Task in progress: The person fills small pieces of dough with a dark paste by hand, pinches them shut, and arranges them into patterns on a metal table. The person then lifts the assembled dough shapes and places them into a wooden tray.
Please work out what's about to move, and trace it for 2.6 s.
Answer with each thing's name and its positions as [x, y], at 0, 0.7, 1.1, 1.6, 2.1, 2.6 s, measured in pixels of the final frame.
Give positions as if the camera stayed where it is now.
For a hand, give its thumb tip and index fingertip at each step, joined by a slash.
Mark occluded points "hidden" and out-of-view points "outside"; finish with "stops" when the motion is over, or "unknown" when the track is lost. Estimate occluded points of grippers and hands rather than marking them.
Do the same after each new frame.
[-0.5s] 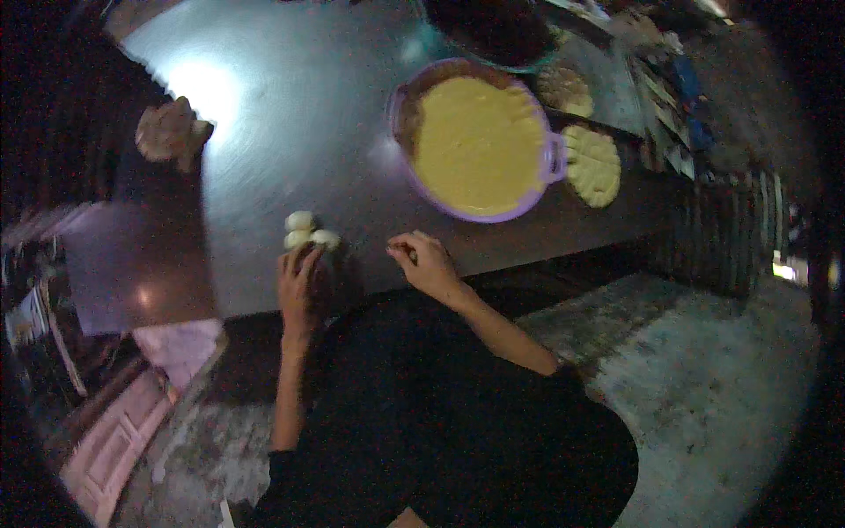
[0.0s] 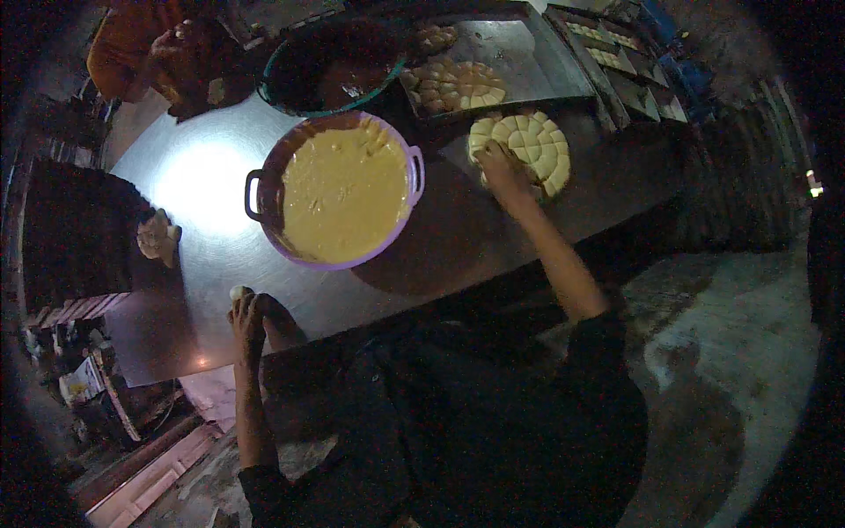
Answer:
small pale dough piece: [490, 166] [406, 222] [223, 268] [255, 177] [281, 123] [280, 179]
left hand: [259, 314]/[261, 295] [333, 269]/[320, 243] [229, 293]/[239, 241] [233, 183]/[231, 166] [234, 172]/[251, 161] [261, 201]/[283, 179]
right hand: [486, 164]/[483, 156] [408, 231]/[408, 202] [234, 248]/[244, 180] [301, 97]/[309, 81] [281, 103]/[282, 102] [304, 201]/[278, 162]

